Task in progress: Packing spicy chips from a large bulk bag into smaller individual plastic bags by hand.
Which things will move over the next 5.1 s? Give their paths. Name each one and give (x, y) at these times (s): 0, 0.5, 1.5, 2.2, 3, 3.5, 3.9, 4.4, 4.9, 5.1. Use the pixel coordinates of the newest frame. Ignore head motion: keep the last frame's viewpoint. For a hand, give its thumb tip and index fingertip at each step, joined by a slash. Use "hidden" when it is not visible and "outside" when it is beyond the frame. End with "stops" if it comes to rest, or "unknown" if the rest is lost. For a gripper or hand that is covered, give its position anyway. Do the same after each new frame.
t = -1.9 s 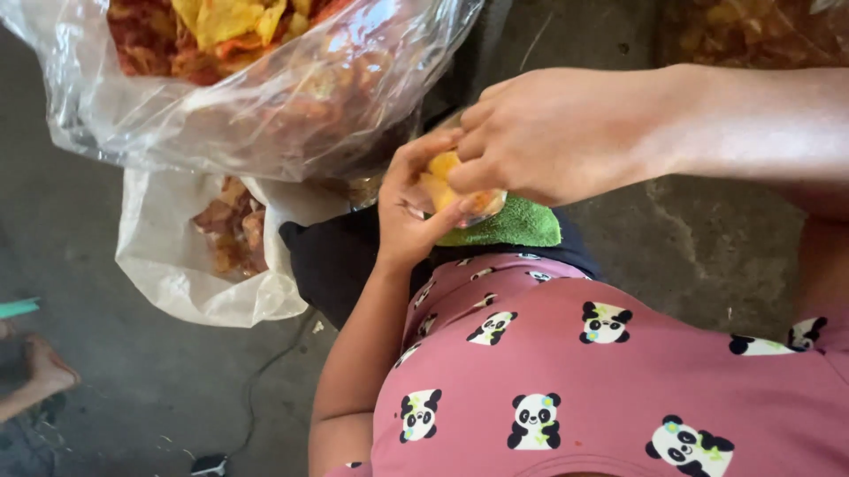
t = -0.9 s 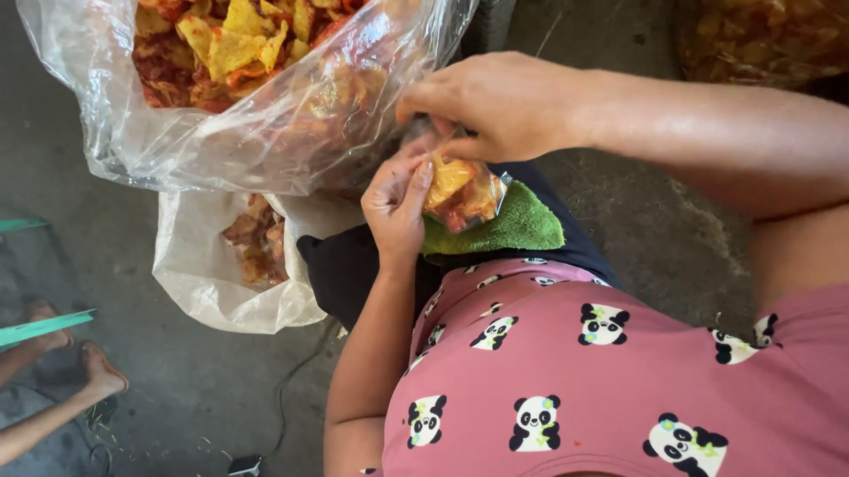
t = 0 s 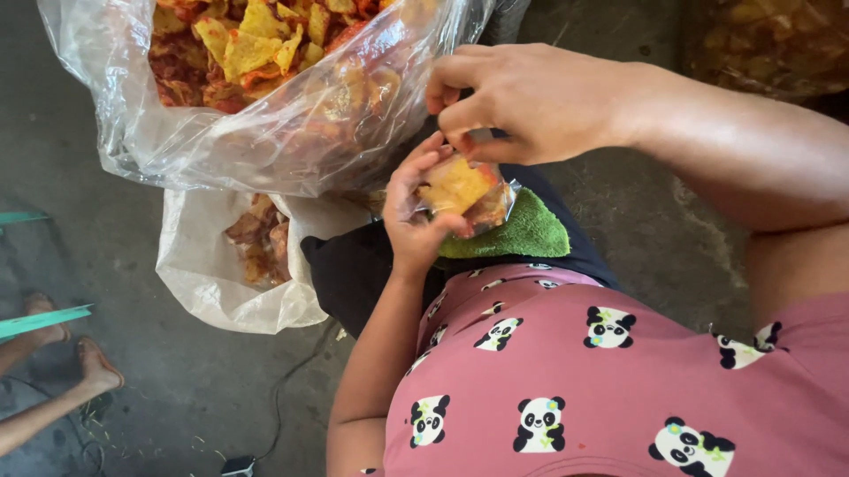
small clear plastic bag of chips: (464, 189) (458, 200) (465, 198) (466, 198) (478, 183) (479, 185) (498, 206) (484, 201) (482, 196) (476, 195)
left hand: (478, 221)/(433, 159) (492, 220)/(431, 161) (487, 211)/(439, 152) (493, 230)/(431, 147) (500, 227)/(441, 144) (505, 226)/(450, 147) (512, 236)/(474, 153) (502, 232)/(456, 151) (498, 222)/(447, 150) (485, 205)/(455, 155)
right hand: (472, 153)/(477, 146) (473, 208)/(426, 166) (474, 181)/(464, 172) (493, 193)/(502, 183) (503, 161)/(534, 148) (492, 183)/(512, 144) (502, 182)/(506, 181) (486, 189)/(480, 179) (502, 165)/(507, 167) (477, 154)/(476, 164)

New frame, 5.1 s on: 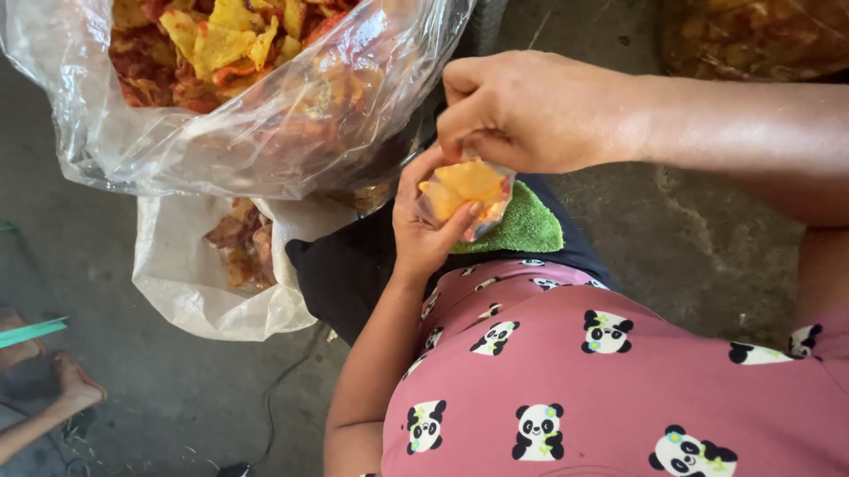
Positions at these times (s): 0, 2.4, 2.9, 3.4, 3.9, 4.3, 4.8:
small clear plastic bag of chips: (466, 195) (455, 183) (447, 173) (461, 170) (485, 181) (459, 200) (491, 177)
orange-red spicy chip: hidden hidden hidden (409, 47) (442, 145) (475, 212) (435, 149)
left hand: (475, 205)/(442, 154) (482, 231)/(410, 144) (477, 214)/(403, 150) (498, 225)/(419, 157) (504, 228)/(436, 162) (512, 227)/(435, 161) (509, 233)/(438, 160)

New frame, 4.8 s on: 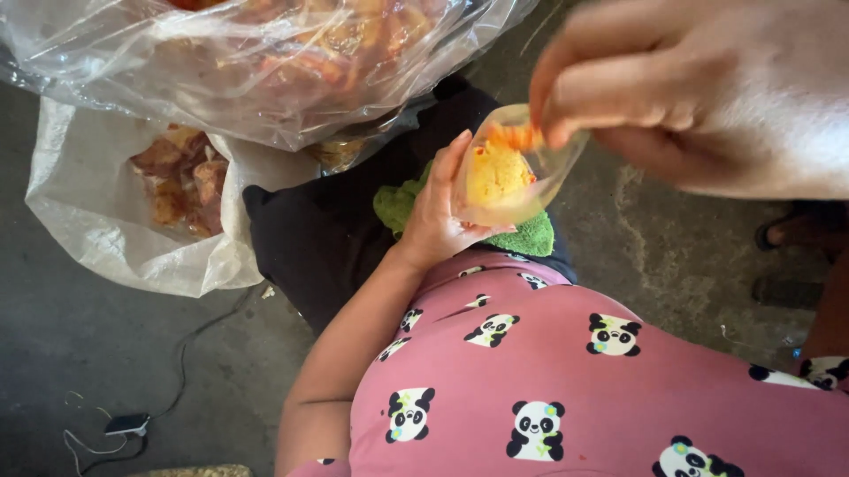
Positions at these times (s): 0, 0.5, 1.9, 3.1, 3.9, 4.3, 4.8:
small clear plastic bag of chips: (511, 170) (502, 182) (503, 188) (501, 184) (535, 207) (557, 172) (523, 165)
orange-red spicy chip: (513, 136) (526, 201) hidden hidden hidden hidden hidden
left hand: (512, 231)/(460, 138) (516, 233)/(476, 142) (524, 239)/(482, 137) (532, 226)/(488, 133) (540, 183)/(531, 148) (558, 176)/(531, 120) (536, 222)/(476, 102)
right hand: (593, 81)/(560, 142) (588, 178)/(595, 183) (557, 190)/(550, 197) (557, 218)/(551, 222) (538, 179)/(562, 182) (599, 153)/(617, 155) (606, 189)/(611, 194)

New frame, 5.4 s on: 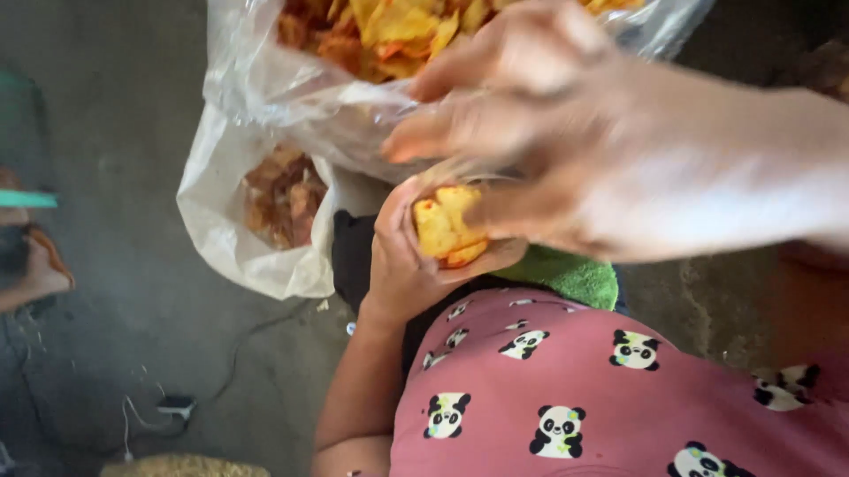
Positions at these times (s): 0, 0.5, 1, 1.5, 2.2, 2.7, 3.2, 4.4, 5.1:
small clear plastic bag of chips: (454, 220) (489, 263) (602, 283) (641, 276) (570, 270) (579, 259) (659, 244) (655, 239) (655, 246)
long yellow chip with red edge: (460, 212) (515, 268) (611, 279) (660, 261) (729, 249) (771, 312) (740, 279) (662, 236) (654, 240)
left hand: (506, 246)/(416, 192) (509, 306)/(436, 214) (593, 307)/(557, 227) (609, 306)/(615, 222) (570, 280)/(541, 225) (562, 250)/(536, 211) (619, 229)/(612, 192) (636, 256)/(620, 204) (667, 280)/(661, 205)
right hand: (485, 232)/(485, 227) (549, 241)/(491, 250) (635, 271)/(642, 253) (678, 238)/(695, 258) outside/(801, 191) outside/(838, 332) (781, 293)/(805, 280) (641, 255)/(690, 232) (644, 258)/(681, 239)

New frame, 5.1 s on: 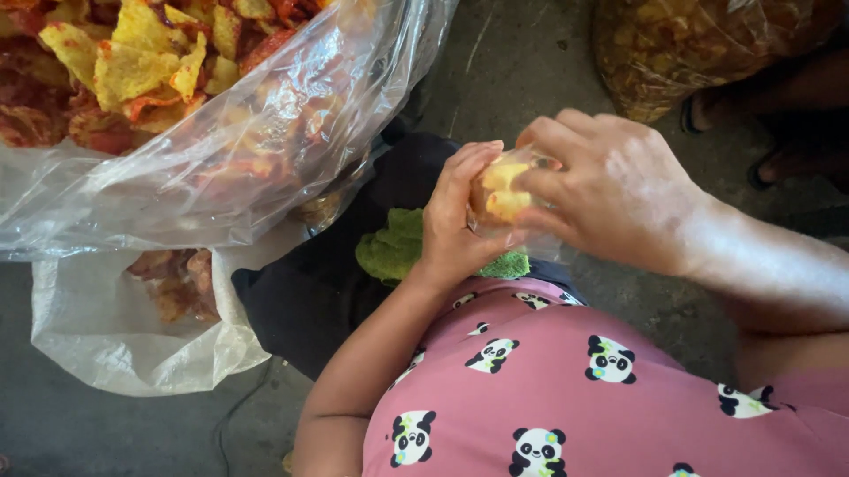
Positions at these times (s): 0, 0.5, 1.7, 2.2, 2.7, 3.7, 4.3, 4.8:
small clear plastic bag of chips: (509, 196) (507, 197) (412, 223) (409, 219) (418, 220) (444, 246) (463, 235) (481, 228)
small yellow chip: hidden hidden hidden hidden (364, 166) (429, 235) hidden hidden
left hand: (534, 225)/(497, 154) (526, 216)/(502, 162) (426, 268)/(400, 191) (423, 257)/(389, 183) (441, 260)/(405, 186) (479, 263)/(446, 185) (499, 236)/(486, 210) (469, 204)/(474, 198)
right hand: (504, 213)/(531, 179) (521, 193)/(520, 168) unknown

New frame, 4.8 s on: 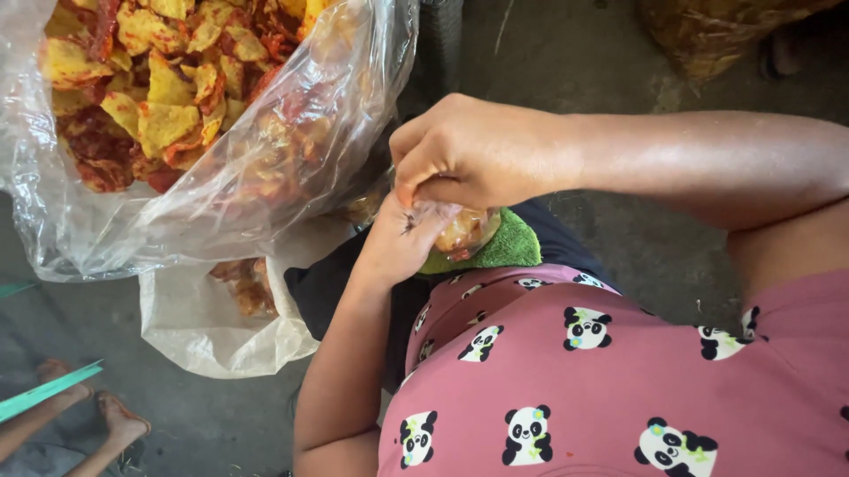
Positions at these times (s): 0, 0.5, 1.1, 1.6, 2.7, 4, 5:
small clear plastic bag of chips: (459, 225) (460, 212) (398, 228) (349, 226) (481, 213) (516, 216) (445, 212)
green cloth: (501, 245) (501, 245) (501, 245) (445, 255) (498, 290) stops
left hand: (453, 202)/(460, 195) (446, 182)/(451, 187) (322, 199)/(379, 187) (240, 219)/(286, 184) (397, 203)/(409, 203) (457, 194)/(432, 201) (343, 169)/(361, 193)
right hand: (408, 194)/(405, 209) (416, 161)/(398, 159) (488, 156)/(478, 143) (468, 251)/(483, 242) (529, 235)/(498, 175) (539, 178)/(499, 189) (492, 178)/(471, 177)

